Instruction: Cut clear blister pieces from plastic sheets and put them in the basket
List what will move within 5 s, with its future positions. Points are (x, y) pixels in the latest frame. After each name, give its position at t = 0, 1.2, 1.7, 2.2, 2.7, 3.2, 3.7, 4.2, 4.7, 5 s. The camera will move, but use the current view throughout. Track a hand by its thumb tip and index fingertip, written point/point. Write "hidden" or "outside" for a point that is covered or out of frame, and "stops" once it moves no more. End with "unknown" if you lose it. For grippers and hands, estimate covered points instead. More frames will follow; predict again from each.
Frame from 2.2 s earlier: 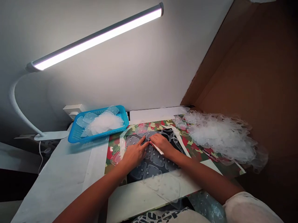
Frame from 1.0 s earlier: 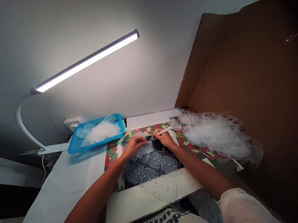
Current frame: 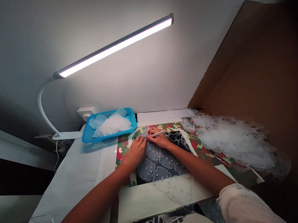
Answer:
white craft knife: (157, 134) (169, 145) (167, 128) (172, 126) (180, 132) (190, 127) (188, 109) (202, 155) (199, 157) (218, 140)
clear plastic blister sheet: (162, 166) (162, 167) (164, 168) (166, 166) (165, 166) (161, 161) (163, 150) (162, 148) stops
bunch of clear blister pieces: hidden (139, 148) (149, 146) (145, 148) (142, 147) (114, 122) hidden hidden hidden hidden
left hand: (142, 146)/(147, 139) (151, 134)/(150, 140) (151, 141)/(151, 142) (147, 140)/(146, 142) (142, 137)/(140, 139) (114, 110)/(111, 111) (155, 142)/(156, 133) (178, 168)/(183, 155) (177, 168)/(183, 157) (177, 170)/(182, 158)
right hand: (148, 136)/(152, 138) (155, 141)/(158, 144) (152, 134)/(158, 137) (160, 128)/(164, 131) (167, 135)/(171, 139) (174, 127)/(180, 130) (178, 111)/(181, 112) (187, 154)/(190, 158) (184, 154)/(183, 156) (200, 136)/(200, 140)

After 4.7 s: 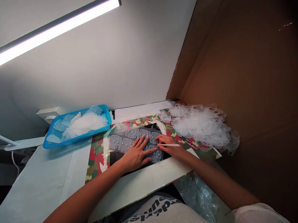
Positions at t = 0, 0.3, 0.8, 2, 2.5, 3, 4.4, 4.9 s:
white craft knife: (169, 146) (185, 128) (176, 128) (157, 138) (157, 145) (175, 133) (144, 134) (148, 135)
bunch of clear blister pieces: hidden (165, 126) (153, 142) hidden hidden hidden hidden hidden
left hand: (151, 159)/(156, 148) (150, 161)/(155, 150) (157, 135)/(154, 137) (143, 152)/(145, 142) (142, 153)/(145, 143) (144, 130)/(143, 139) (133, 147)/(135, 138) (132, 148)/(134, 139)
right hand: (157, 145)/(156, 147) (171, 127)/(171, 130) (161, 131)/(165, 135) (147, 139)/(150, 142) (147, 142)/(148, 145) (160, 130)/(162, 134) (136, 135)/(139, 138) (143, 128)/(143, 130)

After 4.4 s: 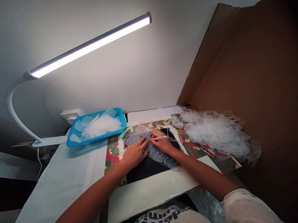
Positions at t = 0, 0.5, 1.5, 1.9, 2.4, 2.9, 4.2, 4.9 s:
white craft knife: (159, 138) (162, 139) (165, 125) (165, 136) (165, 142) (151, 139) (159, 125) (165, 122)
clear plastic blister sheet: (151, 147) (153, 148) (157, 150) (154, 149) (155, 154) (154, 155) (159, 153) (155, 153)
bunch of clear blister pieces: hidden hidden (147, 141) (133, 141) hidden hidden (139, 145) (127, 135)
left hand: (148, 150)/(149, 141) (147, 151)/(148, 143) (148, 137)/(147, 140) (133, 137)/(132, 142) (132, 154)/(141, 143) (133, 153)/(140, 142) (139, 137)/(139, 137) (126, 127)/(126, 129)
right hand: (151, 138)/(153, 141) (157, 131)/(157, 134) (154, 130)/(158, 132) (153, 137)/(155, 139) (152, 147)/(153, 150) (143, 140)/(145, 143) (145, 130)/(149, 133) (153, 123)/(156, 126)

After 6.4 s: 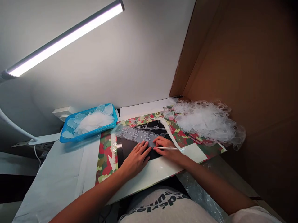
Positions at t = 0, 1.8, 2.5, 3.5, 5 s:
white craft knife: (166, 148) (187, 136) (172, 129) (158, 143) (164, 128)
clear plastic blister sheet: (142, 135) (138, 133) stops
bunch of clear blister pieces: hidden (165, 128) (155, 143) hidden (144, 143)
left hand: (148, 157)/(152, 148) (143, 156)/(151, 149) (154, 139)/(153, 140) (141, 151)/(145, 145) (147, 137)/(147, 137)
right hand: (154, 148)/(157, 150) (171, 129)/(171, 133) (159, 132)/(163, 136) (147, 143)/(150, 145) (150, 131)/(155, 135)

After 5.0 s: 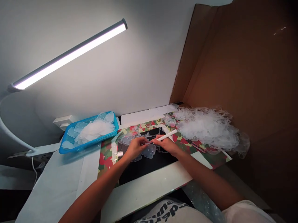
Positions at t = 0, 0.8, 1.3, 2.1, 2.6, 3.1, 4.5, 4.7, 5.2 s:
white craft knife: (166, 136) (157, 144) (157, 144) (178, 126) (165, 134) (169, 132) (150, 140) (176, 126) (163, 136)
clear plastic blister sheet: (140, 139) (139, 139) (139, 139) (151, 139) (151, 140) (151, 141) (142, 135) (154, 140) (147, 144)
bunch of clear blister pieces: (146, 152) hidden hidden hidden (140, 153) (128, 157) hidden hidden (133, 158)
left hand: (149, 145)/(149, 145) (142, 156)/(144, 148) (142, 156)/(144, 148) (140, 154)/(143, 149) (146, 148)/(146, 146) (129, 147)/(130, 152) (132, 155)/(138, 146) (131, 154)/(138, 146) (141, 152)/(143, 152)
right hand: (153, 140)/(158, 143) (146, 145)/(148, 147) (146, 146)/(149, 148) (162, 124)/(164, 128) (150, 139)/(155, 142) (157, 134)/(160, 137) (147, 134)/(147, 137) (161, 122)/(161, 126) (144, 143)/(149, 146)

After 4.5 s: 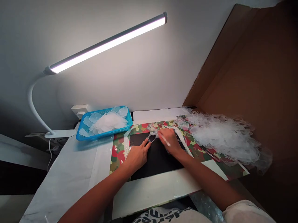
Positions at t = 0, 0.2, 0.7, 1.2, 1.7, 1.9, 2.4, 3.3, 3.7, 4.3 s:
white craft knife: (164, 139) (195, 129) (181, 137) (190, 129) (180, 145) (191, 135) (211, 130) (182, 139) (178, 143) (171, 122)
clear plastic blister sheet: (156, 133) (168, 140) (163, 143) (171, 139) (169, 139) (173, 142) (196, 123) hidden hidden hidden
bunch of clear blister pieces: hidden hidden (147, 154) (148, 154) (145, 151) (145, 151) (148, 150) (146, 149) (146, 150) (111, 117)
left hand: (144, 152)/(150, 144) (143, 150)/(150, 144) (157, 150)/(157, 150) (154, 145)/(154, 149) (147, 137)/(151, 140) (146, 136)/(151, 139) (151, 139)/(149, 134) (151, 139)/(148, 142) (151, 142)/(148, 139) (121, 119)/(118, 115)
right hand: (161, 133)/(160, 136) (178, 123)/(178, 127) (162, 141)/(165, 146) (173, 126)/(176, 131) (170, 144)/(168, 146) (176, 133)/(176, 137) (197, 127)/(198, 130) (165, 138)/(167, 142) (163, 141)/(162, 143) (167, 117)/(165, 117)

